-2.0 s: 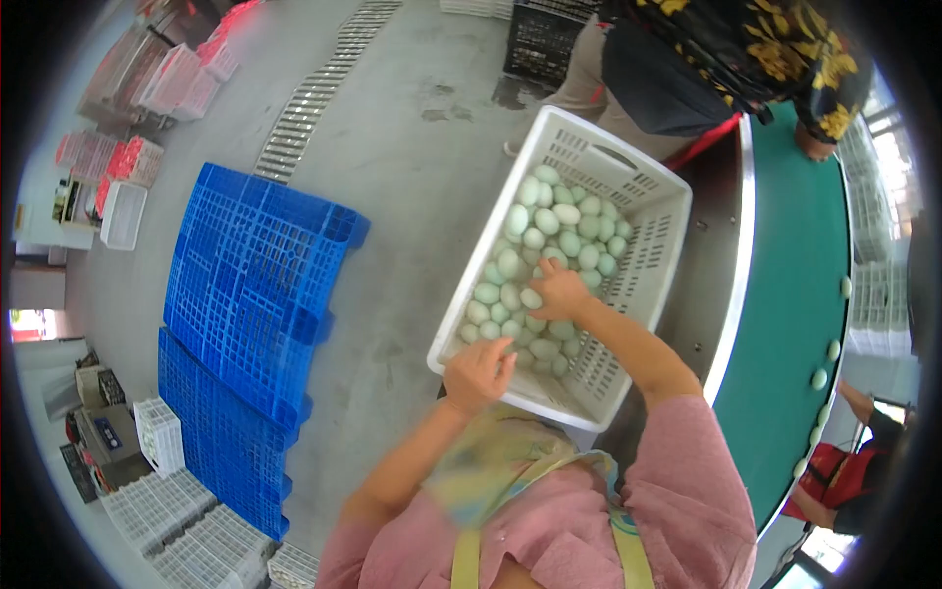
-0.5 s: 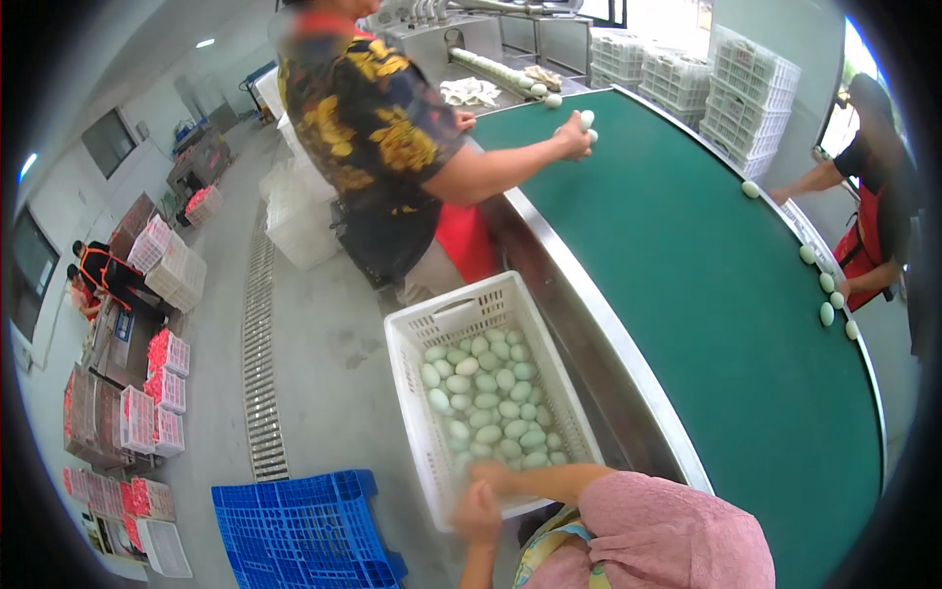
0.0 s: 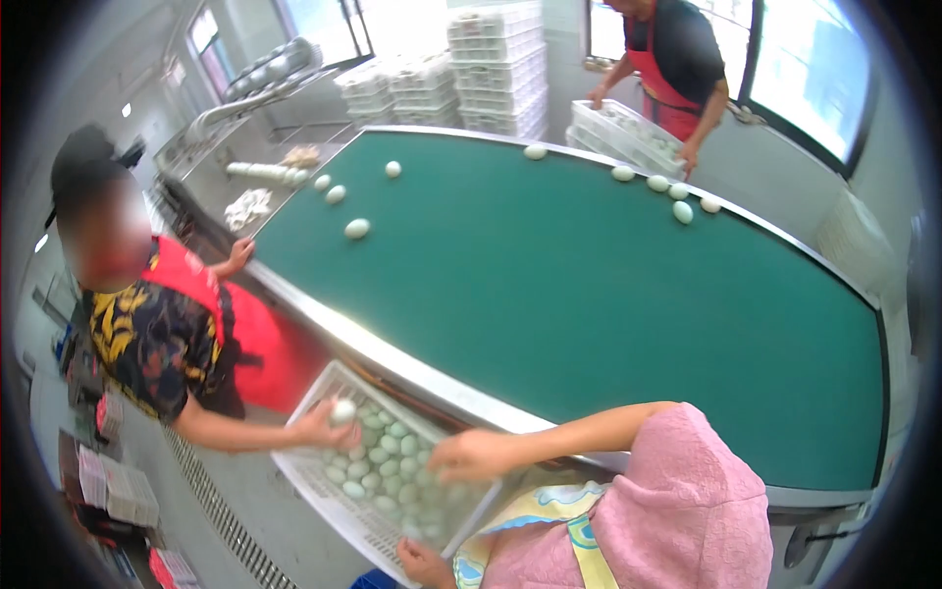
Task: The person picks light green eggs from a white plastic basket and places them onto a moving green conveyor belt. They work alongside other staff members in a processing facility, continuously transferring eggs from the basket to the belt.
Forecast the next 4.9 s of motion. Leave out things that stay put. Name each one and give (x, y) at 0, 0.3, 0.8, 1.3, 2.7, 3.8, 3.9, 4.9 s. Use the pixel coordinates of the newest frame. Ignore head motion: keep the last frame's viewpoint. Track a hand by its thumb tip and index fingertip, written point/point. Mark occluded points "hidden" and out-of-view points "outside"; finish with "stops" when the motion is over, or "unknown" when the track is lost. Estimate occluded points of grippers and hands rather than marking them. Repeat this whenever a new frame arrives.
handful of light green eggs: (692, 202) (692, 202) (692, 202) (701, 193) (424, 482) hidden hidden hidden
pair of light green eggs: hidden hidden hidden hidden (519, 268) (519, 268) (519, 268) (529, 292)
left hand: (414, 544)/(407, 543) (403, 540)/(391, 537) (438, 384)/(416, 366) (497, 363)/(475, 349) (418, 562)/(405, 552) (429, 434)/(411, 422) (449, 386)/(427, 371) (547, 304)/(536, 280)
right hand: (450, 475)/(439, 465) (604, 285)/(611, 265) (715, 192)/(738, 195) (693, 210)/(709, 198) (451, 486)/(427, 481) (459, 453)/(460, 451) (458, 430)/(459, 428) (710, 172)/(727, 176)

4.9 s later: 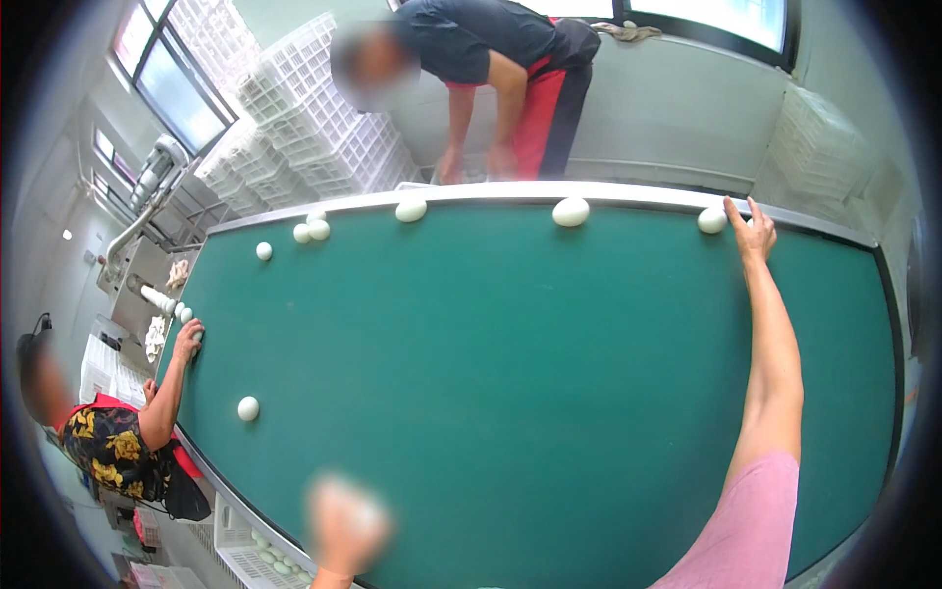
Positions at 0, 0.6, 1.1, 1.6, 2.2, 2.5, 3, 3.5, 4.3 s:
pair of light green eggs: (361, 512) (394, 502) (413, 512) (403, 537) (376, 524) (309, 524) (317, 551) (339, 546) hidden
handful of light green eggs: (751, 224) (741, 226) (669, 217) (649, 213) (672, 241) (612, 322) (234, 537) (310, 522) hidden
left hand: (391, 524)/(366, 501) (425, 510)/(402, 482) (446, 527)/(433, 501) (437, 556)/(417, 527) (389, 547)/(362, 515) (311, 541)/(284, 518) (317, 557)/(310, 550) (348, 566)/(341, 552) (315, 547)/(309, 539)
right hand: (723, 203)/(751, 201) (730, 217)/(749, 214) (657, 213)/(675, 204) (646, 225)/(651, 206) (659, 240)/(676, 225) (598, 319)/(609, 305) (228, 558)/(243, 540) (303, 536)/(309, 516) (274, 462)/(258, 429)

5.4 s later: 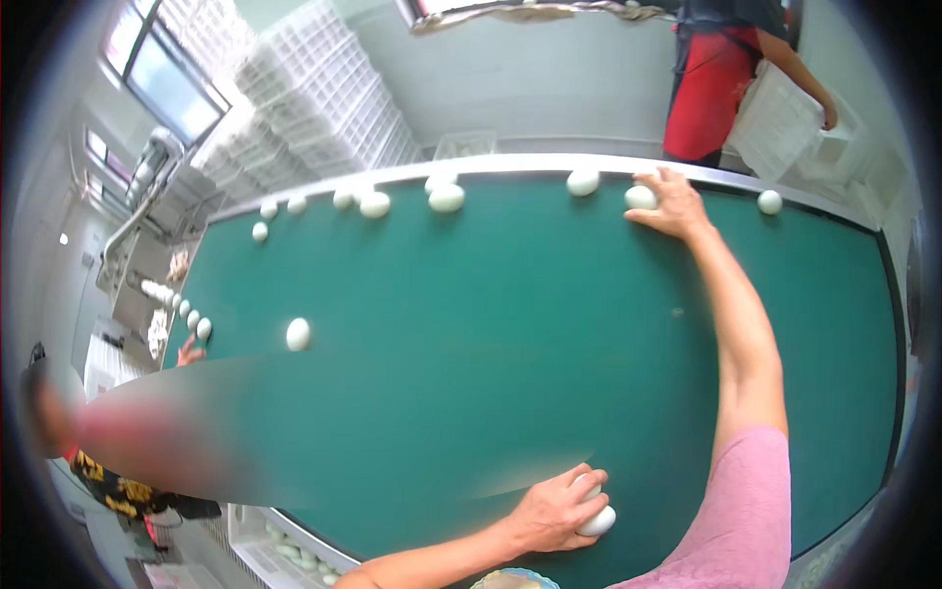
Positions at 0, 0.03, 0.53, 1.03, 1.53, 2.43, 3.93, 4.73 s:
pair of light green eggs: (595, 509) (591, 511) (484, 550) (363, 549) (309, 558) (336, 551) hidden hidden
handful of light green eggs: (642, 197) (636, 201) (595, 227) (508, 247) (319, 294) (294, 535) hidden hidden
light green egg: hidden hidden hidden hidden hidden (250, 378) (250, 378) (227, 413)
handful of light green eggs: hidden hidden hidden hidden hidden (424, 377) (399, 251) (385, 198)
left hand: (599, 527)/(601, 500) (600, 527)/(599, 501) (509, 564)/(490, 539) (394, 560)/(365, 540) (312, 561)/(308, 562) (342, 546)/(326, 549) (264, 379)/(232, 365) (233, 413)/(213, 399)
right hand: (633, 219)/(640, 179) (637, 222)/(641, 183) (600, 242)/(607, 213) (504, 258)/(518, 229) (289, 335)/(295, 309) (345, 542)/(335, 530) (415, 246)/(420, 198) (394, 204)/(411, 169)

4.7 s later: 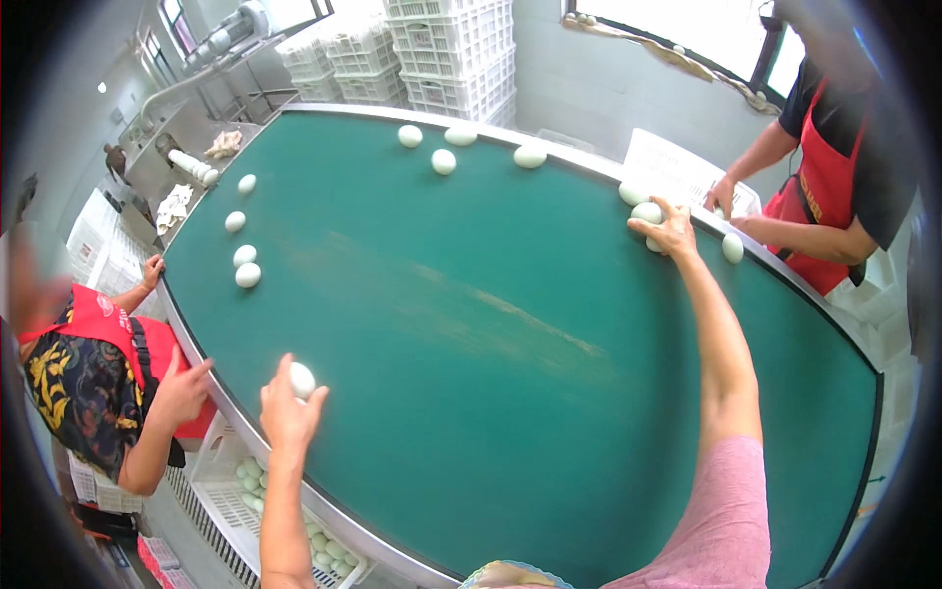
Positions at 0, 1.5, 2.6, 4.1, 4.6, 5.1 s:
light green egg: (299, 381) (272, 491) hidden hidden hidden hidden
handful of light green eggs: (649, 224) (298, 552) hidden hidden hidden hidden
light green egg: hidden hidden (263, 259) (263, 259) (304, 421) (322, 477)
pair of light green eggs: hidden hidden (283, 239) (329, 259) (372, 242) (274, 386)
left hand: (318, 391)/(287, 358) (280, 486)/(269, 480) (296, 567)/(285, 557) (292, 404)/(256, 372) (267, 428)/(241, 409) (312, 483)/(300, 477)
right hand: (635, 227)/(657, 199) (333, 560)/(316, 545) (327, 505)/(314, 482) (311, 287)/(315, 261) (362, 250)/(358, 231) (260, 393)/(260, 384)

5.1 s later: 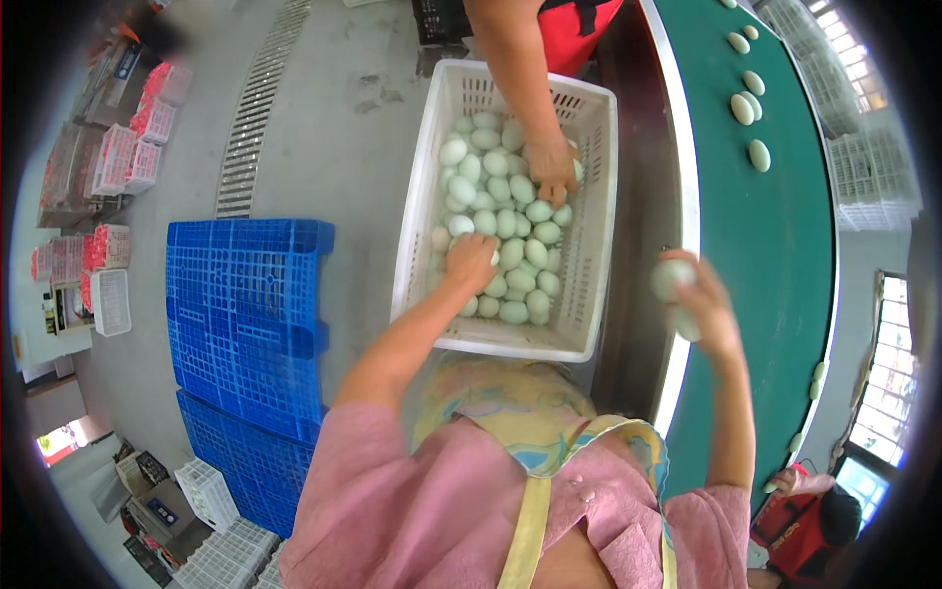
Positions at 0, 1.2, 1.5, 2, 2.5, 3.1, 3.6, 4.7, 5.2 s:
pair of light green eggs: (677, 294) (525, 293) hidden hidden hidden hidden hidden hidden hidden
pair of light green eggs: hidden hidden hidden (787, 147) (787, 147) (744, 153) (744, 159) (738, 239) (537, 260)
left hand: (492, 266)/(489, 248) (496, 228)/(488, 206) (473, 215)/(469, 196) (448, 216)/(460, 201) (456, 240)/(465, 209) (465, 315)/(460, 295) (476, 312)/(470, 296) (496, 241)/(493, 222) (482, 275)/(490, 262)
right hand: (670, 285)/(663, 259) (509, 320)/(510, 300) (512, 321)/(514, 301) (530, 327)/(532, 304) (685, 265)/(709, 239) (723, 154)/(758, 127) (727, 184)/(743, 134) (730, 241)/(745, 218) (530, 278)/(547, 253)

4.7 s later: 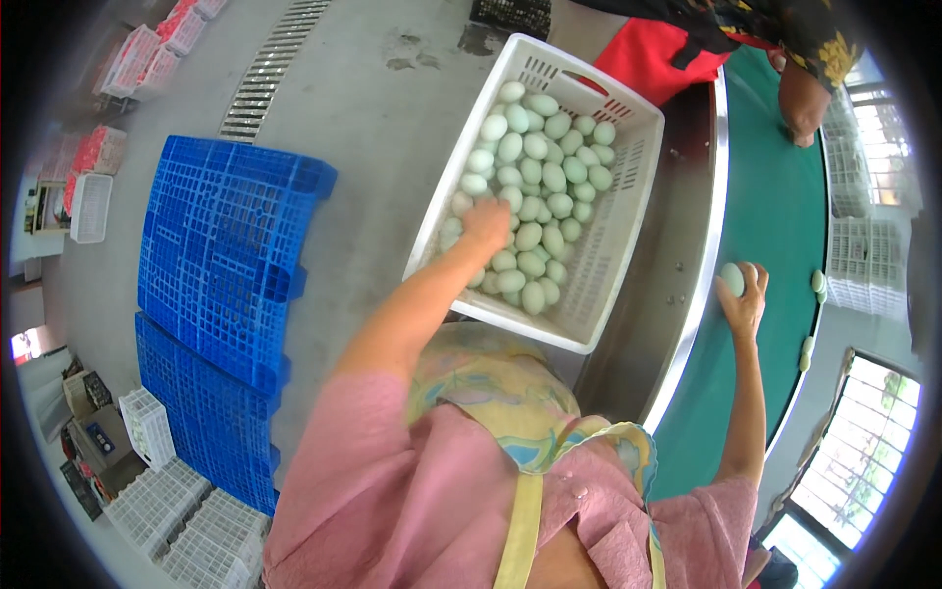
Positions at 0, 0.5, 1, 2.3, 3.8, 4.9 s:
pair of light green eggs: (732, 280) (547, 253) (554, 244) hidden hidden hidden
left hand: (501, 229)/(503, 210) (478, 260)/(489, 249) (492, 267)/(496, 236) (487, 266)/(489, 255) (486, 256)/(483, 254) (488, 263)/(488, 260)
right hand: (723, 281)/(741, 263) (533, 271)/(551, 251) (520, 259)/(542, 228) (566, 306)/(574, 298) (582, 332)/(589, 333) (638, 314)/(641, 306)

